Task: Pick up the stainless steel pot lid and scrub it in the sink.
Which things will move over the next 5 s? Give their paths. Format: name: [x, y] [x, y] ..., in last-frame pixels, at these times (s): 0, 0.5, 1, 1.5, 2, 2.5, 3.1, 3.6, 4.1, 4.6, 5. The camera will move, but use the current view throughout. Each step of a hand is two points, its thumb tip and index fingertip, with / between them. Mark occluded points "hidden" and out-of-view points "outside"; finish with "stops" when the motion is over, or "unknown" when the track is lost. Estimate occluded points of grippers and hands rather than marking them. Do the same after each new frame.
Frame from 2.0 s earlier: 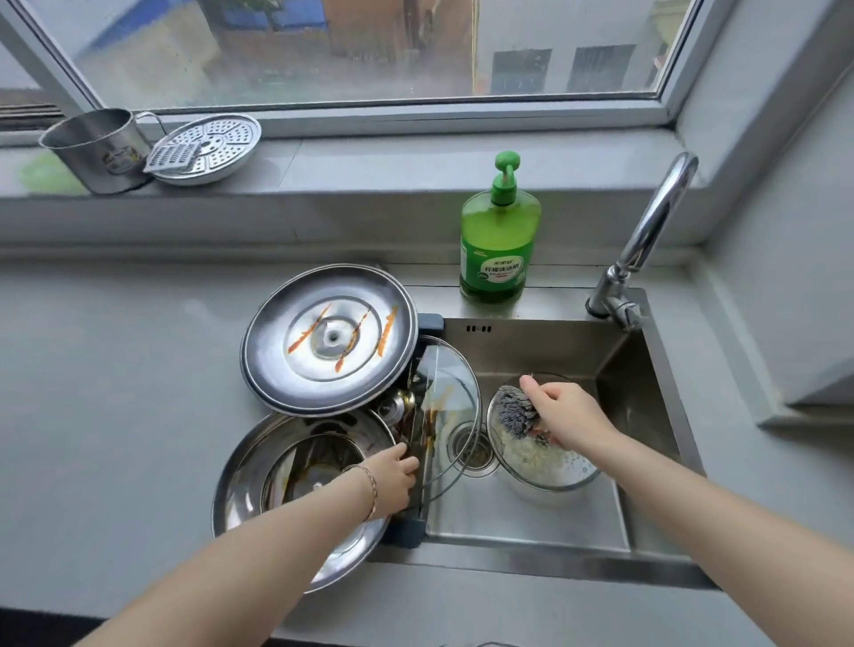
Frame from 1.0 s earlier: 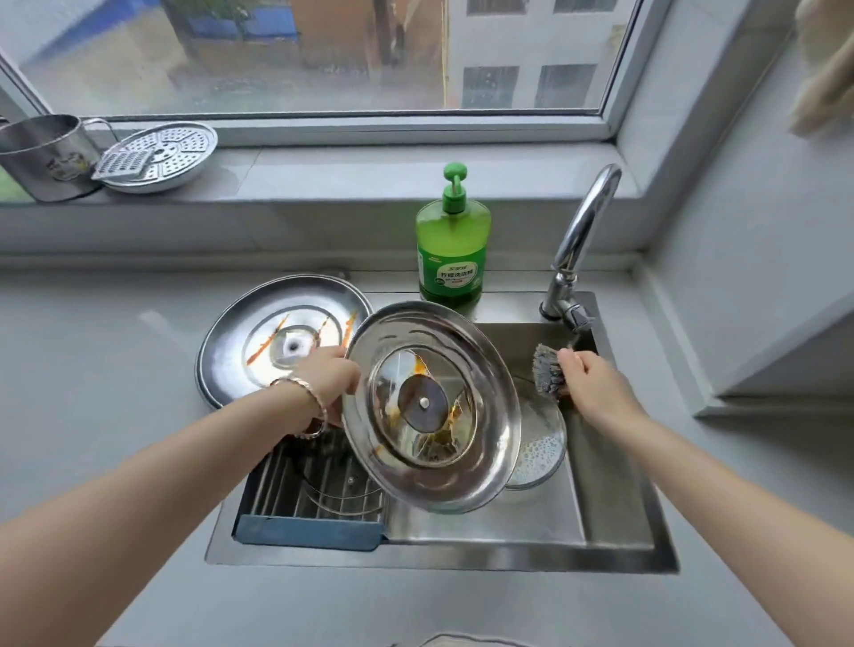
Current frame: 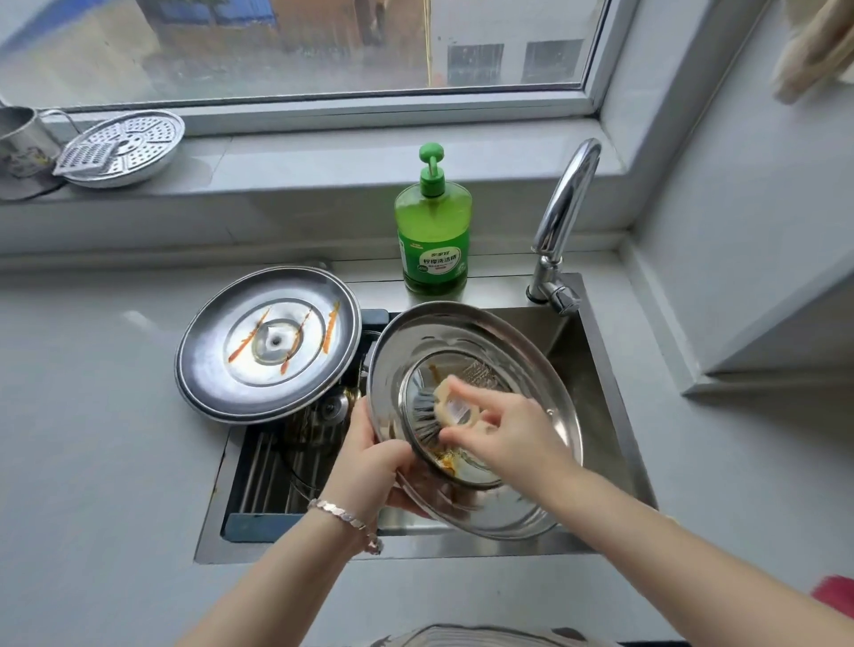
steel pot lid with glass center and black knob: [472, 419] [469, 417] [483, 425] [490, 432] [470, 446] [481, 457] [451, 433] [427, 397] [429, 407] [406, 391] [429, 407]
dish brush with long beige handle: [454, 407] [486, 377] [453, 397] [435, 364] [492, 362] [456, 364] [511, 387] [500, 412] [472, 473] [491, 432] [452, 480]
left hand: [427, 461]/[419, 401] [408, 459]/[409, 389] [415, 459]/[425, 394] [422, 457]/[431, 399] [412, 469]/[418, 411] [426, 474]/[431, 410] [400, 469]/[409, 386] [366, 436]/[373, 373] [367, 450]/[374, 382] [347, 451]/[346, 373] [373, 466]/[365, 387]
right hand: [438, 429]/[442, 368] [469, 392]/[478, 347] [433, 419]/[436, 363] [414, 377]/[420, 327] [489, 397]/[482, 352] [435, 382]/[439, 333] [490, 393]/[494, 364] [484, 411]/[481, 390] [459, 473]/[442, 448] [471, 440]/[460, 413] [436, 495]/[414, 465]

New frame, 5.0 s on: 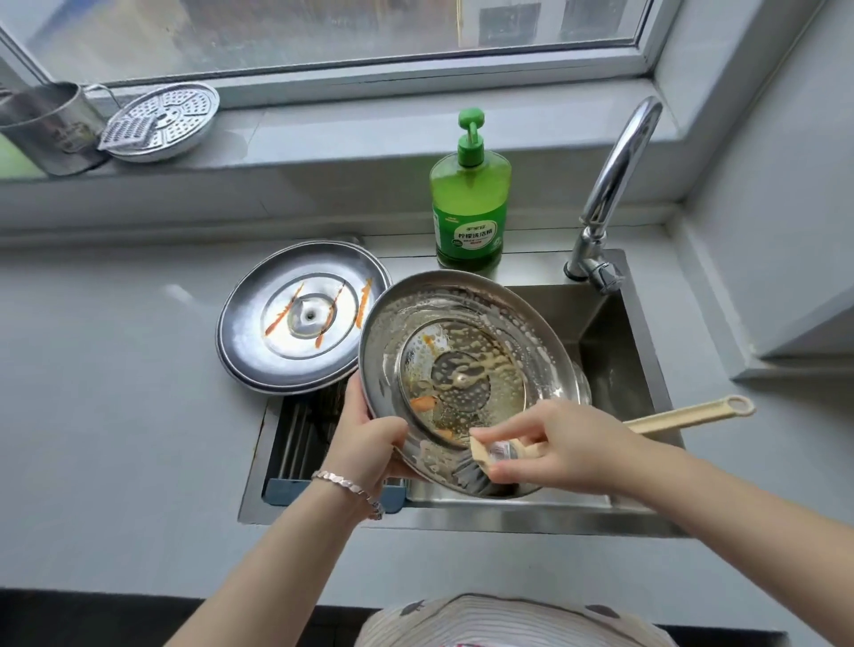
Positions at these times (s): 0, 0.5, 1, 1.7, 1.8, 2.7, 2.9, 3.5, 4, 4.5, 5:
steel pot lid with glass center and black knob: [467, 383] [515, 418] [495, 395] [477, 399] [476, 401] [474, 390] [471, 395] [496, 406] [493, 392] [484, 395] [495, 335]
dish brush with long beige handle: [491, 456] [445, 352] [463, 448] [510, 271] [542, 283] [594, 320] [612, 303] [579, 323] [609, 332] [588, 332] [593, 368]
left hand: [411, 439]/[402, 361] [454, 447]/[452, 374] [430, 435]/[427, 353] [416, 328]/[415, 358] [412, 338]/[412, 371] [387, 336]/[399, 369] [385, 338]/[393, 366] [405, 366]/[419, 374] [439, 300]/[419, 332] [432, 319]/[415, 350] [391, 328]/[406, 348]
right hand: [475, 471]/[453, 440] [427, 354]/[425, 322] [454, 457]/[436, 425] [492, 278]/[502, 266] [519, 278]/[532, 275] [559, 317]/[572, 311] [568, 303]/[593, 278] [566, 319]/[550, 307] [584, 330]/[583, 315] [564, 326]/[563, 315] [582, 354]/[586, 357]

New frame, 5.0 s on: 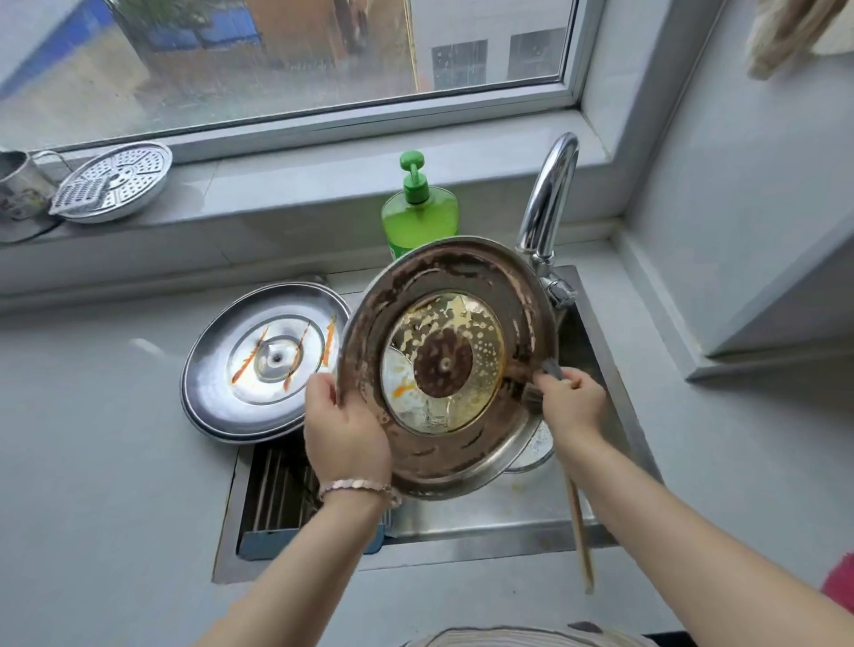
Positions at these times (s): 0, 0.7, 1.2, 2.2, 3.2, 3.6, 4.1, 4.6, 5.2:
steel pot lid with glass center and black knob: [446, 365] [457, 433] [449, 383] [483, 410] [406, 391] [411, 397] [434, 418] [462, 438] [464, 434]
dish brush with long beige handle: [548, 386] [552, 352] [583, 373] [588, 386] [564, 401] [453, 390] [448, 389] [480, 329] [504, 354]
left hand: [344, 369]/[360, 388] [391, 368]/[392, 387] [349, 400]/[365, 403] [407, 398]/[425, 409] [395, 354]/[392, 352] [400, 364]/[398, 368] [391, 337]/[406, 405] [493, 412]/[452, 435] [484, 415]/[460, 429]
right hand: [538, 373]/[541, 376] [532, 350]/[521, 335] [563, 366]/[563, 351] [555, 367]/[554, 350] [545, 423]/[567, 373] [452, 387]/[463, 347] [420, 403]/[423, 350] [458, 333]/[461, 331] [460, 346]/[461, 327]

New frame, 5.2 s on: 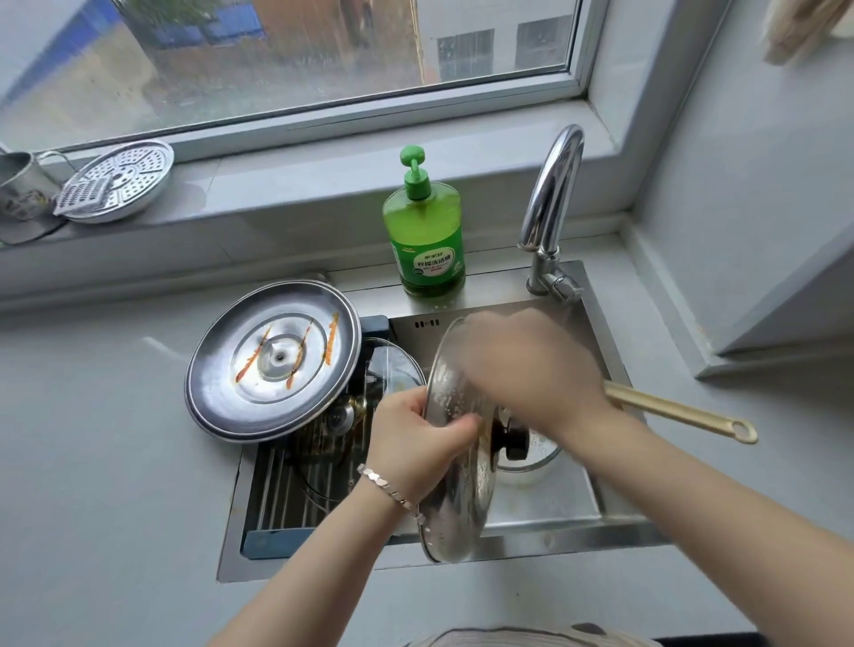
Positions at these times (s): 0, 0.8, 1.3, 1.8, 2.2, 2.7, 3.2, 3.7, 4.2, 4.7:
steel pot lid with glass center and black knob: [463, 438] [424, 401] [428, 411] [439, 423] [446, 431] [455, 446] [453, 437] [454, 388] [444, 418] [448, 433]
dish brush with long beige handle: [504, 356] [486, 454] [454, 400] [463, 403] [488, 378] [466, 330] [519, 367] [537, 362] [532, 369] [499, 367]
left hand: [485, 418]/[459, 433] [392, 330]/[414, 382] [377, 332]/[411, 362] [374, 346]/[405, 382] [450, 408]/[443, 400] [466, 435]/[458, 426] [453, 427]/[447, 418] [462, 433]/[463, 437] [442, 443]/[435, 405] [451, 448]/[443, 412]
right hand: [459, 348]/[461, 328] [434, 470]/[423, 434] [429, 413]/[422, 371] [445, 398]/[437, 362] [471, 361]/[474, 346] [450, 329]/[450, 306] [498, 354]/[504, 372] [482, 364]/[497, 386] [478, 405]/[508, 369] [482, 356]/[480, 342]

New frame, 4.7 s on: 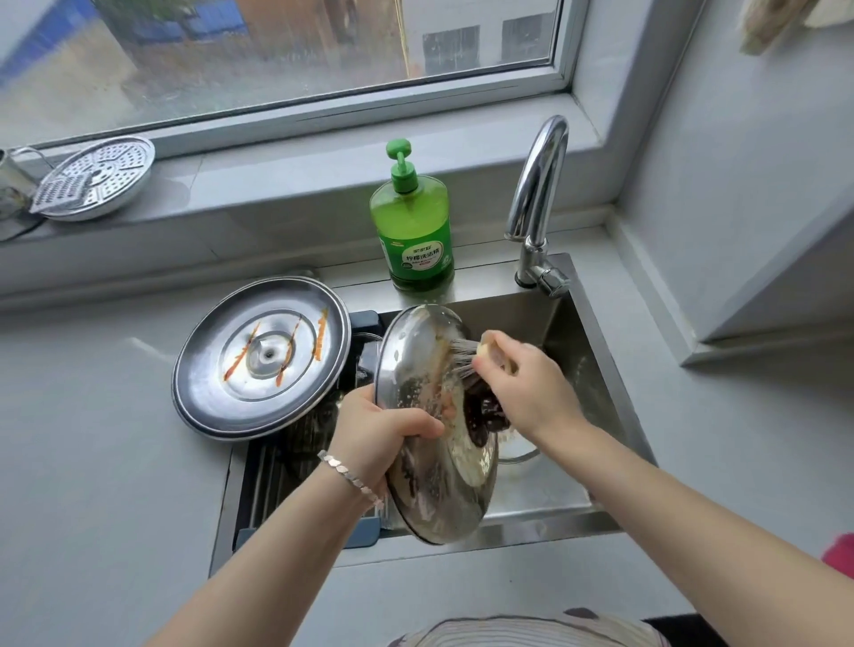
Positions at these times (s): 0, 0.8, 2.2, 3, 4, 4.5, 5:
steel pot lid with glass center and black knob: [439, 422] [424, 437] [419, 413] [444, 385] [439, 427] [414, 401] [429, 435]
dish brush with long beige handle: [488, 356] [439, 373] [470, 350] [529, 350] [475, 347] [441, 381] [429, 376]
left hand: [442, 436]/[434, 401] [441, 458]/[419, 448] [429, 441]/[431, 406] [463, 443]/[451, 408] [435, 433]/[429, 399] [424, 419]/[422, 385] [446, 439]/[445, 417]
right hand: [472, 345]/[469, 332] [418, 383]/[409, 341] [454, 346]/[454, 337] [469, 359]/[509, 352] [463, 351]/[467, 306] [425, 413]/[424, 348] [418, 388]/[406, 336]

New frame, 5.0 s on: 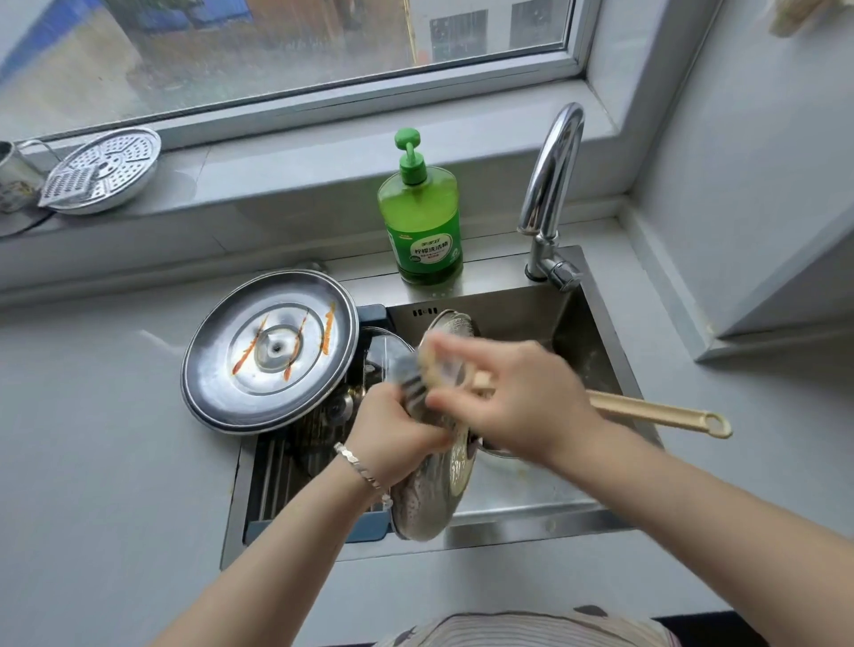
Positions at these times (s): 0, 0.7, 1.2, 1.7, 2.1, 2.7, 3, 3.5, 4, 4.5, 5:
steel pot lid with glass center and black knob: [439, 434] [449, 444] [474, 446] [461, 435] [451, 423] [443, 405] [459, 424] [418, 386] [430, 391] [426, 379] [439, 401]
dish brush with long beige handle: [439, 375] [479, 341] [494, 341] [505, 342] [509, 356] [514, 344] [511, 308] [526, 326] [507, 375] [486, 351] [513, 405]
left hand: [456, 438]/[455, 415] [449, 463]/[451, 442] [453, 452]/[453, 414] [433, 443]/[435, 399] [430, 440]/[432, 393] [421, 434]/[422, 394] [437, 454]/[431, 425] [418, 397]/[402, 366] [437, 412]/[435, 390] [440, 391]/[431, 376] [440, 414]/[432, 395]
right hand: [428, 387]/[416, 333] [472, 354]/[466, 308] [481, 348]/[490, 298] [494, 350]/[494, 312] [504, 374]/[500, 340] [518, 360]/[512, 325] [522, 312]/[515, 282] [527, 324]/[523, 293] [505, 347]/[492, 343] [482, 366]/[490, 328] [513, 388]/[506, 415]

